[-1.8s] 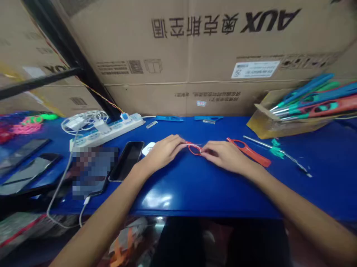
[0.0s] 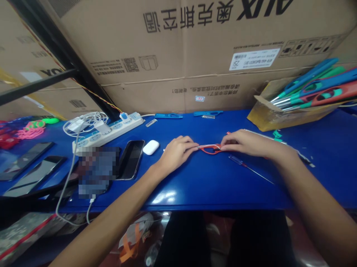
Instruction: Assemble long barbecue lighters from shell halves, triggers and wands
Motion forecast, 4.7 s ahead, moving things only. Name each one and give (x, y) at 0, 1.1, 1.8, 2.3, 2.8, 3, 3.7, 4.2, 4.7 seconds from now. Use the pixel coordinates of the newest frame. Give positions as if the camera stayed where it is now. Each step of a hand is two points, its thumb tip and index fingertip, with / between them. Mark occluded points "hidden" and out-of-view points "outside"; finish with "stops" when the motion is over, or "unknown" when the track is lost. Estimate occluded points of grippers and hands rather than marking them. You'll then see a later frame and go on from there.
red lighter shell half: (211, 149) (206, 150) (206, 151) (205, 150) (205, 152) stops
metal lighter wand with wires: (201, 146) (196, 147) (197, 148) (193, 148) (180, 151) (179, 152) (184, 152) (181, 153) (180, 154)
left hand: (198, 148)/(201, 147) (195, 149)/(197, 149) (195, 150)/(198, 149) (194, 152)/(201, 145) (198, 153)/(203, 149) (198, 152)/(202, 148) (199, 154)/(201, 150) stops
right hand: (218, 149)/(220, 151) (214, 148)/(217, 153) (212, 152)/(217, 152) (211, 146)/(210, 143) (211, 146)/(211, 148) (210, 144)/(210, 146) (203, 137)/(203, 140) (207, 148)/(208, 150) (208, 148)/(210, 151)

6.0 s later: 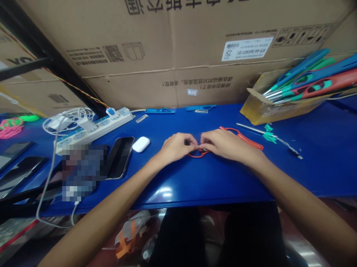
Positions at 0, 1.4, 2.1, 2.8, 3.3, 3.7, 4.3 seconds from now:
metal lighter wand with wires: (198, 148) (194, 146) (174, 150) stops

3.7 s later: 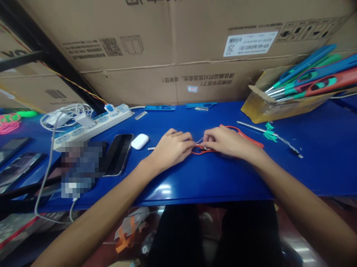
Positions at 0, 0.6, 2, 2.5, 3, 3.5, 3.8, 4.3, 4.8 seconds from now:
red lighter shell half: (199, 150) (200, 150) (200, 148) (199, 149) (195, 147) (195, 146) (194, 146) stops
metal lighter wand with wires: (173, 148) (174, 147) (174, 149) (173, 150) (185, 144) stops
left hand: (192, 147)/(194, 148) (194, 148)/(196, 149) (196, 150)/(197, 147) (196, 150)/(198, 147) (186, 144)/(187, 145) stops
right hand: (202, 143)/(206, 147) (203, 142)/(207, 146) (205, 147)/(196, 149) (205, 146)/(194, 147) (202, 147)/(194, 147) (200, 149)/(192, 147) (200, 148)/(191, 146) (195, 151)/(187, 146) (193, 152)/(185, 147)

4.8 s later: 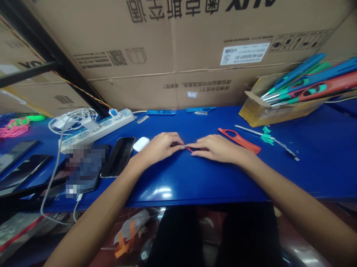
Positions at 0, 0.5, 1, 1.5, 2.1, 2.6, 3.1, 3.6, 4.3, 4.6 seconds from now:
red lighter shell half: (191, 149) (195, 149) (196, 152) (196, 152) (195, 152) (205, 150) (198, 150) (199, 151) (196, 154) (196, 155)
metal lighter wand with wires: (185, 145) (185, 143) (186, 146) (187, 147) (186, 147) (184, 149) (185, 149) (188, 150) (191, 150) (191, 150)
left hand: (184, 147)/(184, 148) (184, 141)/(186, 144) (186, 143)/(186, 146) (188, 146)/(189, 147) (186, 148)/(188, 149) (184, 149)/(184, 149) (184, 150)/(184, 151) (186, 151)/(185, 152) (193, 150)/(191, 152) (191, 150)/(192, 153)
right hand: (192, 155)/(184, 150) (192, 144)/(188, 144) (190, 147)/(192, 147) (190, 148)/(188, 148) (190, 148)/(187, 147) (209, 131)/(209, 133) (199, 147)/(201, 147) (200, 146)/(200, 148) (195, 150)/(197, 151) (196, 150)/(197, 151)

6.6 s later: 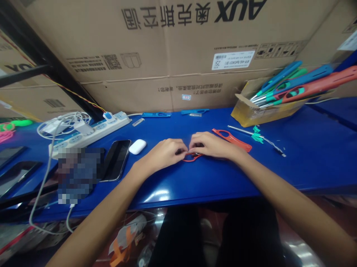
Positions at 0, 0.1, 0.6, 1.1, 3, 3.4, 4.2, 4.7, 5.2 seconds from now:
red lighter shell half: (191, 156) (191, 157) (191, 158) (190, 158) (200, 148) (198, 149) (196, 152) stops
metal lighter wand with wires: (186, 153) (186, 153) hidden hidden (183, 152) (172, 159) (177, 155) hidden hidden
green lighter trigger: (257, 130) (257, 130) (257, 130) (257, 130) hidden (232, 123) (194, 146) (190, 153) (189, 153)
left hand: (186, 153)/(189, 155) (188, 153)/(190, 156) (185, 154)/(189, 156) (188, 154)/(189, 156) (194, 159)/(192, 142) (187, 140)/(188, 132) (189, 146)/(190, 145) (185, 153)/(182, 153) (184, 152)/(180, 153)
right hand: (189, 151)/(190, 154) (189, 152)/(190, 154) (190, 152)/(191, 154) (189, 153)/(192, 154) (247, 130)/(258, 130) (232, 126)/(236, 128) (198, 139)/(197, 141) (198, 150)/(200, 150) (197, 149)/(199, 152)

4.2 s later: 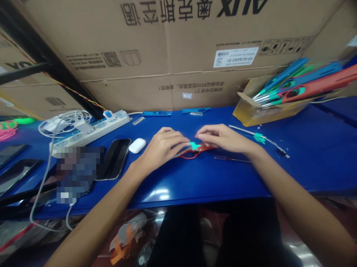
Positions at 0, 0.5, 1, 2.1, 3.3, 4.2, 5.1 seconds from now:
green lighter trigger: (194, 146) (190, 152) stops
left hand: (190, 145)/(190, 145) (185, 152)/(182, 153) (185, 152)/(181, 152) (187, 153)/(180, 153) (187, 151)/(181, 149) stops
right hand: (199, 138)/(197, 141) (198, 149)/(201, 150) (198, 149)/(200, 152) (196, 149)/(200, 152) (196, 149)/(200, 153) (197, 153)/(201, 153) (196, 154)/(201, 153)

